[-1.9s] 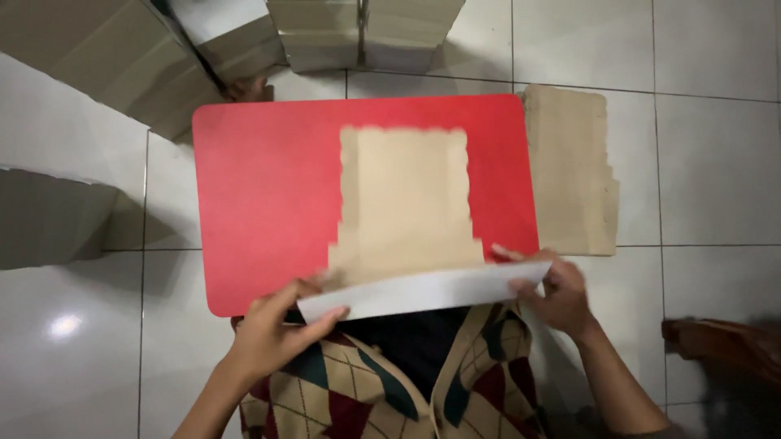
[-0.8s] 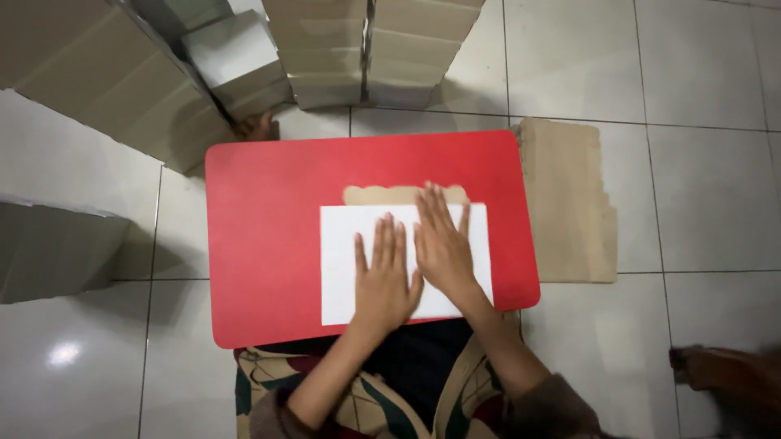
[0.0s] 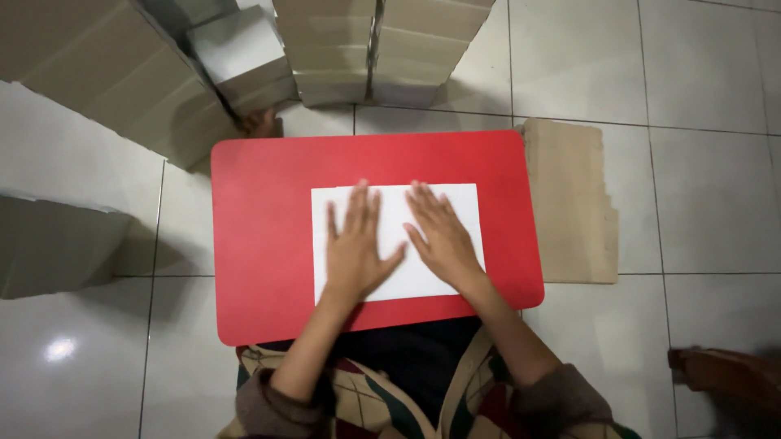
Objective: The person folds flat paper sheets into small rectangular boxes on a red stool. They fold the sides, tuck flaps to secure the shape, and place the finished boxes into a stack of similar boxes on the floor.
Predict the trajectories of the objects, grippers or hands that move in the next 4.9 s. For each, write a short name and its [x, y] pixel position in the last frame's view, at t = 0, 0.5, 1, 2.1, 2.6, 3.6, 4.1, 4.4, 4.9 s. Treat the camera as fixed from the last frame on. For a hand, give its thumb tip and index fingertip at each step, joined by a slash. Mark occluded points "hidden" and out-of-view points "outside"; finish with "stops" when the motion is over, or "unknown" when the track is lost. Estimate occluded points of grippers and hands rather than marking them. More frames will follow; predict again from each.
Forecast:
white and brown paper box: [398, 241] [402, 243] [412, 231] [370, 272] [360, 271] [333, 270] [335, 267] [355, 260] [372, 271]
left hand: [404, 245]/[377, 192] [377, 225]/[367, 188] [364, 177]/[363, 176] [434, 270]/[400, 236] [421, 274]/[418, 267] [410, 267]/[412, 258] [406, 281]/[424, 246] [316, 226]/[321, 204] [313, 216]/[352, 215]
right hand: [405, 225]/[403, 194] [449, 220]/[447, 191] [480, 192]/[492, 152] [438, 239]/[435, 229] [435, 241]/[443, 230] [407, 263]/[413, 259] [423, 251]/[446, 231] [467, 220]/[483, 182] [478, 248]/[477, 258]

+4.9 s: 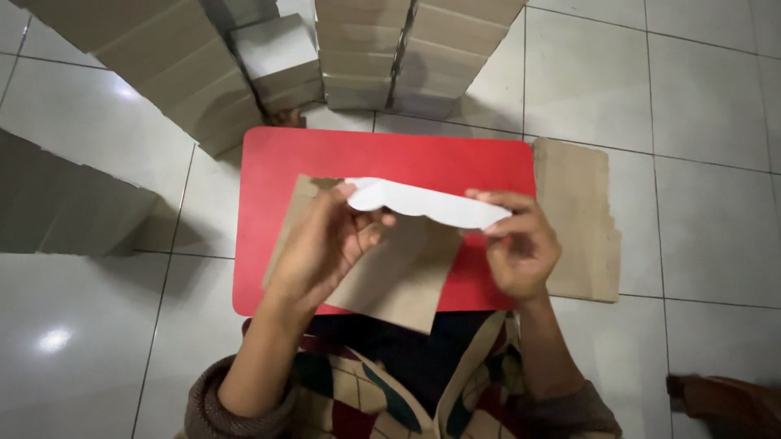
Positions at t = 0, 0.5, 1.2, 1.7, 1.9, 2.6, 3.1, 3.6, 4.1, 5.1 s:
white and brown paper box: [390, 241] [400, 232] [370, 227] [391, 230] [378, 228] [385, 227] [384, 229] [383, 228] [387, 230] [384, 235]
left hand: [344, 185]/[377, 190] [373, 211]/[375, 231] [434, 373]/[448, 364] [410, 299]/[421, 263] [407, 294]/[416, 258] [407, 284]/[405, 267] [414, 299]/[439, 251] [419, 303]/[449, 260] [416, 320]/[415, 263] [293, 243]/[292, 250]
right hand: [488, 229]/[487, 238] [462, 245]/[454, 240] [415, 264]/[416, 266] [426, 300]/[428, 270] [426, 295]/[428, 289] [431, 291]/[439, 299] [435, 274]/[437, 276] [434, 274]/[435, 276] [423, 288]/[427, 258] [476, 216]/[479, 193]

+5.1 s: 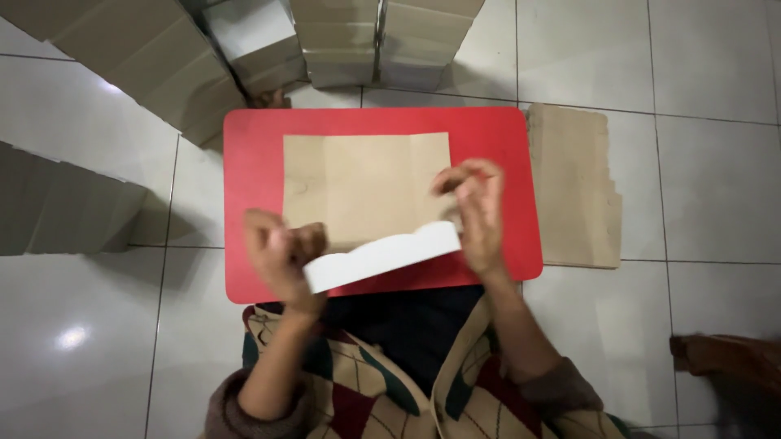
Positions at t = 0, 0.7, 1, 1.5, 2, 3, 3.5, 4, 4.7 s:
white and brown paper box: [370, 213] [346, 221] [348, 223] [336, 204] [310, 199] [324, 199] [344, 209] [340, 214] [346, 205]
left hand: [276, 227]/[276, 234] [413, 242]/[395, 247] [422, 259]/[394, 231] [390, 258]/[377, 259] [352, 220]/[353, 218] [354, 219]/[356, 229] [356, 240]/[371, 245] [363, 222]/[350, 212] [375, 230]/[368, 250]
right hand: [464, 187]/[468, 163] [424, 200]/[435, 192] [423, 202]/[433, 202] [412, 208]/[426, 204] [390, 226]/[400, 207] [367, 238]/[389, 215] [370, 235]/[403, 174] [385, 244]/[407, 193] [397, 224]/[400, 198]

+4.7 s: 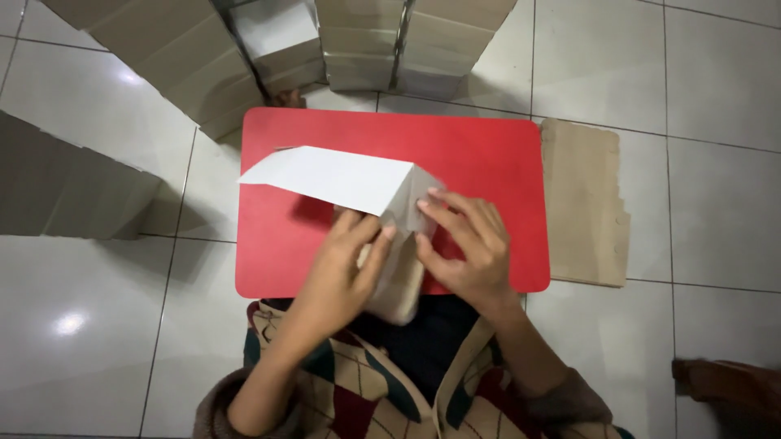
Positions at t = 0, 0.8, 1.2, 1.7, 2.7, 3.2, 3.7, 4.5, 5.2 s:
white and brown paper box: [366, 207] [364, 203] [363, 203] [366, 200] [372, 182] [357, 215] [397, 239] [383, 216] [366, 190]
left hand: [394, 233]/[385, 253] [385, 225]/[396, 194] [387, 232]/[389, 195] [398, 225]/[392, 202] [403, 271]/[423, 225] [392, 228]/[406, 240] [409, 267]/[407, 240] [394, 209]/[399, 199] [397, 192]/[400, 197]
right hand: [414, 230]/[420, 204] [405, 224]/[410, 221] [406, 218]/[411, 219] [402, 222]/[410, 219] [410, 239]/[462, 174] [418, 297]/[440, 203] [441, 210]/[398, 199] [391, 221]/[387, 165] [426, 216]/[431, 214]

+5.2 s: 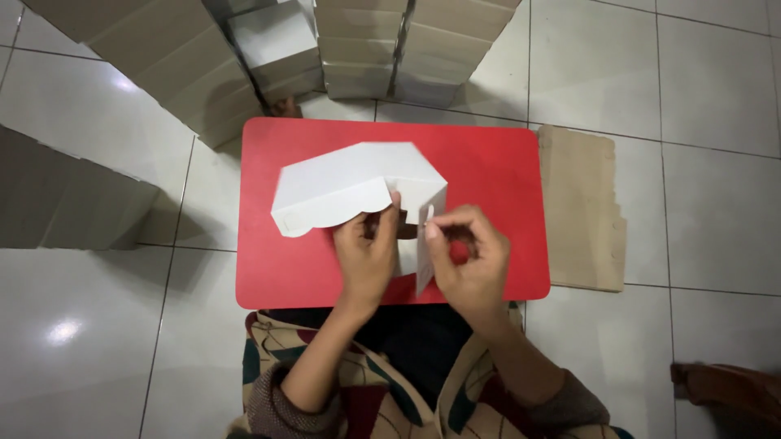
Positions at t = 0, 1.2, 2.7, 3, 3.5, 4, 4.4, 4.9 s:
white and brown paper box: [366, 201] [362, 217] [379, 219] [378, 211] [384, 211] [379, 208] [373, 212] [368, 220]
left hand: [397, 202]/[400, 207] [389, 226]/[417, 211] [414, 247]/[419, 225] [412, 239]/[417, 227] [421, 227]/[424, 229] [420, 225]/[422, 226] [416, 226]/[420, 229] [412, 227]/[416, 230]
right hand: [427, 227]/[431, 224] [419, 230]/[423, 232] [402, 239]/[422, 196] [418, 249]/[435, 219] [441, 222]/[439, 224] [436, 219]/[435, 225] [427, 226]/[427, 230] [426, 227]/[425, 227]

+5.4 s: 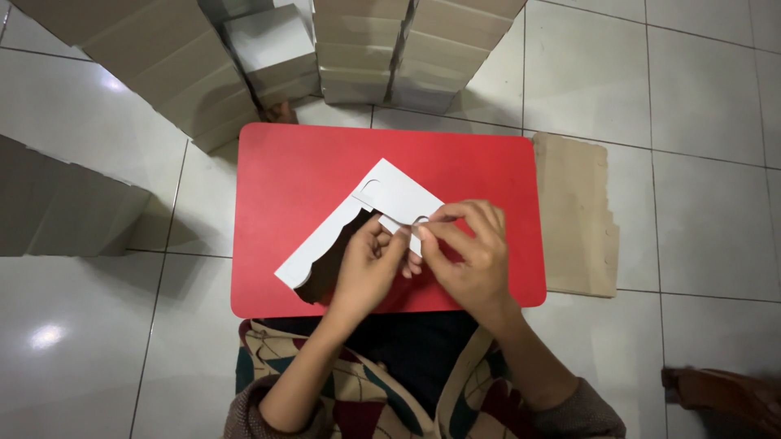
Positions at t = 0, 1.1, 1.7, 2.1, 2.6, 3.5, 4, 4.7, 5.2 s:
white and brown paper box: [364, 223] [368, 216] [337, 180] [409, 191] [426, 208] [401, 198] [405, 196] [395, 201] [400, 197]
left hand: [408, 229]/[411, 234] [398, 235]/[403, 238] [379, 230]/[381, 222] [415, 260]/[423, 252] [344, 209]/[343, 182] [381, 259]/[366, 201] [404, 242]/[439, 185] [356, 244]/[423, 191] [358, 247]/[422, 185]
right hand: [422, 228]/[422, 231] [411, 247]/[414, 250] [452, 238]/[474, 210] [420, 241]/[445, 203] [471, 245]/[487, 219] [464, 223]/[460, 196] [443, 242]/[437, 229] [440, 240]/[444, 216] [443, 234]/[444, 213]

